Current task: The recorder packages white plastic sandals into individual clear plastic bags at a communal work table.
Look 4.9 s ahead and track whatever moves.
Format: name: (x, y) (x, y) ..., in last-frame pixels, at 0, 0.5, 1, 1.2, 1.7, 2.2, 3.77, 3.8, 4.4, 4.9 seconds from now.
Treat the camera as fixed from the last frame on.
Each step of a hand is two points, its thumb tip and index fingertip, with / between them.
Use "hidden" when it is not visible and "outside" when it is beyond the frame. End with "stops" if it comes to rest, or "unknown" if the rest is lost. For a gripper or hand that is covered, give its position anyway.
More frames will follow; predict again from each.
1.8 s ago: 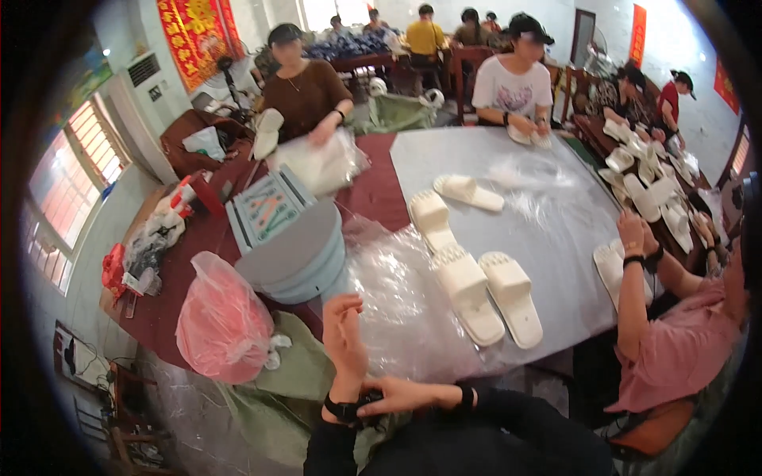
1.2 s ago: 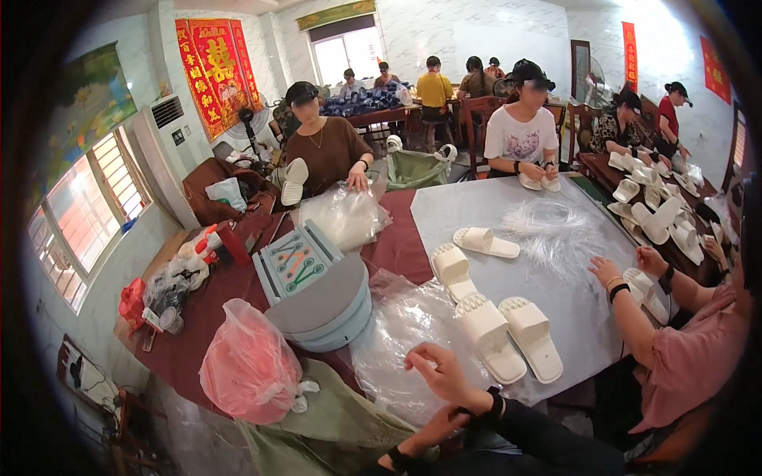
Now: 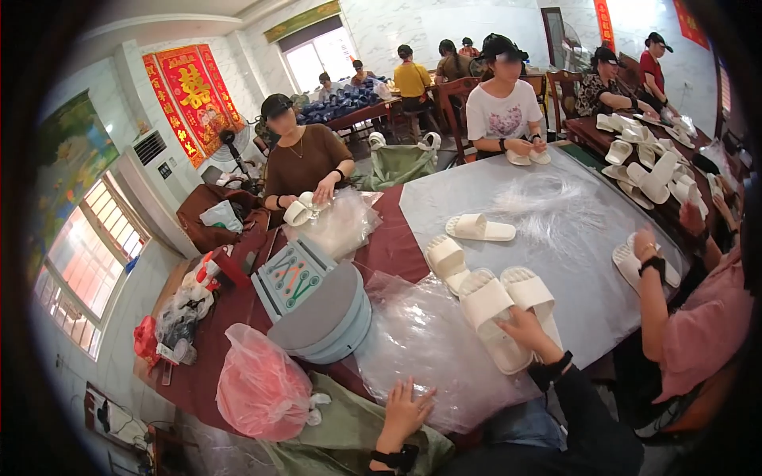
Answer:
pair of white plastic sandals: (510, 314) (492, 340) (470, 363) (464, 364) (466, 358) (471, 421) (458, 374) (458, 374) (458, 365) (451, 345)
clear plastic bag: (426, 351) (426, 351) (426, 351) (426, 351) (426, 351) (414, 351) (430, 349) (430, 348) (438, 350) (444, 357)
left hand: (432, 404)/(431, 386) (441, 407)/(428, 383) (442, 405)/(428, 386) (441, 407)/(427, 388) (436, 404)/(420, 382) (417, 389)/(417, 375) (436, 394)/(441, 367) (436, 395)/(442, 368) (462, 398)/(465, 371) (506, 424)/(522, 399)
right hand: (502, 325)/(509, 316) (503, 356)/(501, 336) (476, 385)/(473, 371) (475, 387)/(470, 373) (473, 375)/(465, 355) (516, 429)/(488, 416) (458, 400)/(458, 386) (458, 399)/(458, 385) (462, 394)/(463, 381) (459, 364)/(460, 347)

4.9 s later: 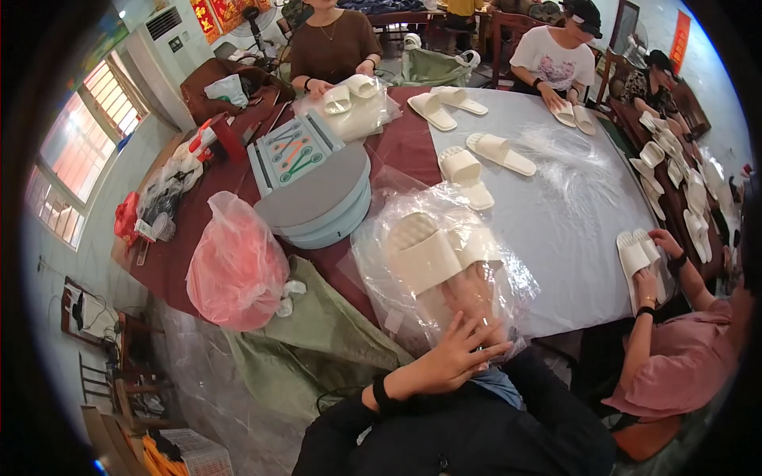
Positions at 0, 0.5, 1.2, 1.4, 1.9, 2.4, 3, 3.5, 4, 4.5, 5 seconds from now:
pair of white plastic sandals: (448, 259) (507, 249) (509, 247) (501, 248) (500, 259) stops
clear plastic bag: (445, 268) (510, 269) (512, 266) (504, 267) (503, 269) (502, 258) stops
small black device: hidden hidden hidden hidden (340, 248) (322, 249) (306, 255) (316, 240) stops
left hand: (484, 362)/(507, 340) (391, 269)/(374, 251) (377, 254)/(367, 239) (368, 252)/(362, 241) (352, 250)/(341, 242) (317, 242)/(321, 243) (314, 246)/(311, 241) (310, 234)/(313, 235) (306, 230)/(312, 232) (305, 226)/(312, 231) (324, 235)/(320, 232)
right hand: (450, 282)/(455, 264) (506, 268)/(513, 254) (504, 264)/(513, 262) (496, 266)/(505, 259) (505, 305)/(504, 287) (420, 300)/(413, 287) (387, 286)/(382, 258) (421, 361)/(388, 319) (438, 354)/(407, 327) (404, 310)/(383, 303) (410, 323)/(388, 312)

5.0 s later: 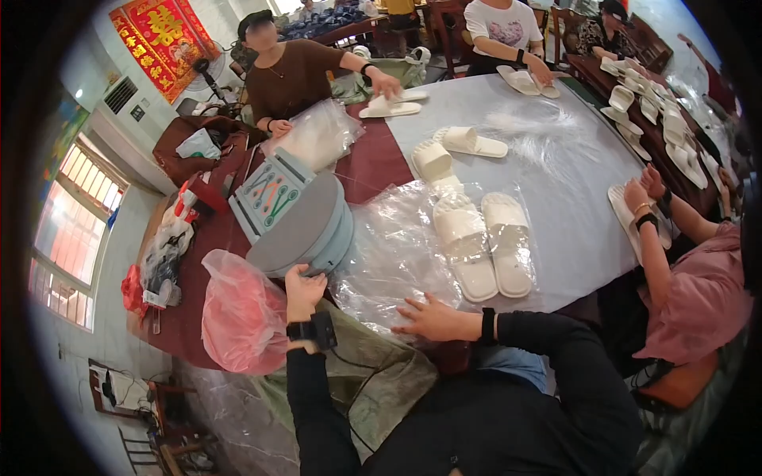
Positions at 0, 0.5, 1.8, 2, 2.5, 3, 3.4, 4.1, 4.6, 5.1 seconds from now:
pair of white plastic sandals: (486, 245) (486, 245) (414, 305) (373, 362) (349, 392) hidden hidden hidden hidden hidden
pair of white plastic sandals: (452, 155) (452, 155) (452, 155) (452, 155) (452, 155) (452, 155) (452, 155) (452, 155) (457, 156) (496, 193)
clear plastic bag: (487, 248) (487, 248) (429, 297) (386, 352) (357, 385) hidden hidden hidden hidden hidden
green woven sack: (351, 383) (351, 383) (317, 393) (300, 373) (327, 385) (327, 381) (337, 373) (320, 367) stops
left hand: (324, 264)/(321, 262) (423, 334)/(410, 305) (349, 360)/(327, 352) (362, 382)/(345, 373) (366, 423)/(352, 411) (357, 435)/(350, 435) (350, 407)/(342, 402) (381, 282)/(357, 256) (397, 309)/(397, 299) (423, 322)/(426, 312)
right hand: (424, 329)/(400, 324) (468, 329)/(467, 288) (470, 261)/(465, 248) (412, 305)/(407, 294) (374, 336)/(369, 333) (376, 414)/(353, 387) (407, 409)/(414, 396) (472, 215)/(466, 206) (465, 207)/(461, 197) (542, 248)/(538, 237)

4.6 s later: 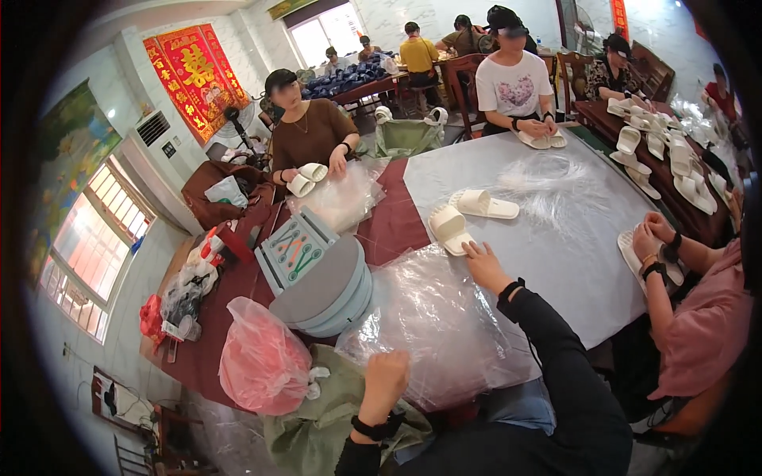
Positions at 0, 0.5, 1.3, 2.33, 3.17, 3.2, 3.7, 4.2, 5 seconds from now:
pair of white plastic sandals: (464, 219) (499, 256) (504, 265) (502, 269) (489, 336) (486, 344) (502, 346) (495, 386) (466, 374)
clear plastic bag: (435, 324) (435, 324) (435, 324) (435, 324) (435, 324) (435, 324) (435, 324) (418, 328) (416, 323)
left hand: (404, 368)/(404, 358) (430, 379)/(433, 370) (438, 388)/(433, 370) (435, 390)/(436, 381) (434, 388)/(435, 380) (436, 390)/(437, 381) (433, 383)/(429, 367) (427, 374)/(418, 357) (410, 367)/(410, 346)
right hand: (473, 267)/(469, 258) (545, 305)/(542, 295) (509, 279)/(519, 258) (488, 265)/(498, 250) (528, 304)/(503, 311) (522, 315)/(498, 323) (542, 312)/(513, 331) (524, 343)/(508, 360) (489, 336)/(472, 350)

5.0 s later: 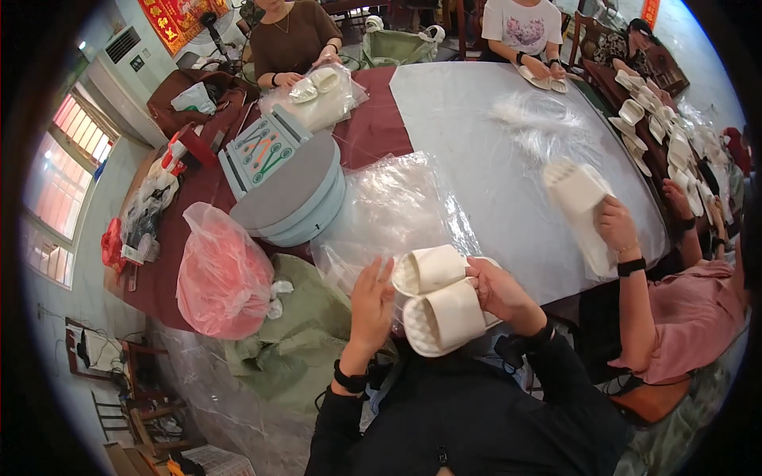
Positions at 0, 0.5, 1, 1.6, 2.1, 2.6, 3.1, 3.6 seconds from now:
pair of white plastic sandals: (446, 299) (439, 253) (452, 263) (467, 254) (455, 300) (432, 253) (421, 253) (400, 249)
clear plastic bag: (393, 236) (383, 238) (382, 240) (381, 243) (377, 239) (386, 242) (387, 243) (381, 250)
left hand: (385, 285)/(385, 260) (385, 290)/(382, 265) (396, 296)/(394, 269) (351, 279)/(353, 253) (388, 290)/(379, 257) (385, 292)/(383, 265) (400, 305)/(408, 276) (401, 306)/(360, 287)
right hand: (472, 259)/(452, 273) (467, 240)/(446, 242) (455, 251)/(437, 245) (499, 247)/(478, 246) (480, 260)/(468, 272) (453, 233)/(437, 241) (426, 245)/(407, 248) (394, 243)/(397, 233)

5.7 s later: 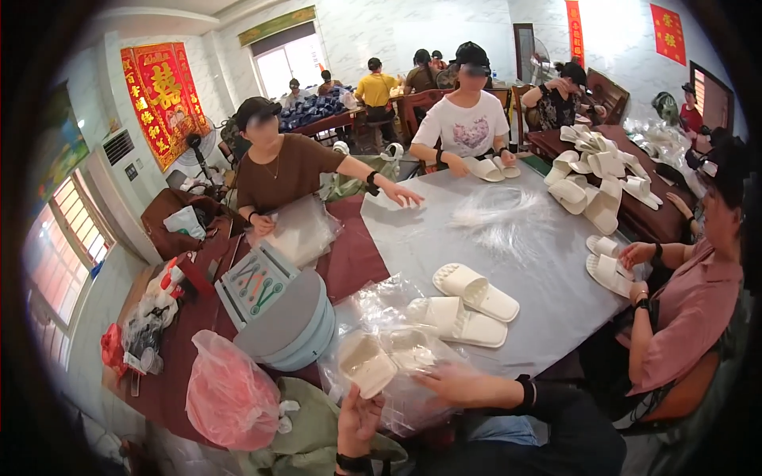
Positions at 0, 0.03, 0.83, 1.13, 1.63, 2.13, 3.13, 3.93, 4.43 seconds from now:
pair of white plastic sandals: (391, 361) (390, 360) (388, 388) (380, 385) (377, 389) (384, 390) (293, 464) hidden hidden
clear plastic bag: (396, 363) (396, 362) (395, 384) (389, 386) (379, 393) (384, 394) (309, 465) hidden hidden
green woven sack: (304, 431) (304, 431) (304, 431) (304, 431) (304, 431) (304, 431) outside (319, 451) (318, 435)
left hand: (348, 383)/(363, 374) (348, 384)/(363, 374) (358, 397)/(345, 384) (356, 398)/(347, 389) (425, 418)/(413, 415) (421, 431)/(414, 416) outside outside (387, 406)/(377, 389)
right hand: (430, 397)/(416, 369) (436, 397)/(421, 375) (440, 397)/(436, 400) (431, 404)/(457, 325) (425, 423)/(393, 394) (433, 405)/(411, 390) (370, 464)/(357, 459) outside/(362, 464) (424, 359)/(420, 346)

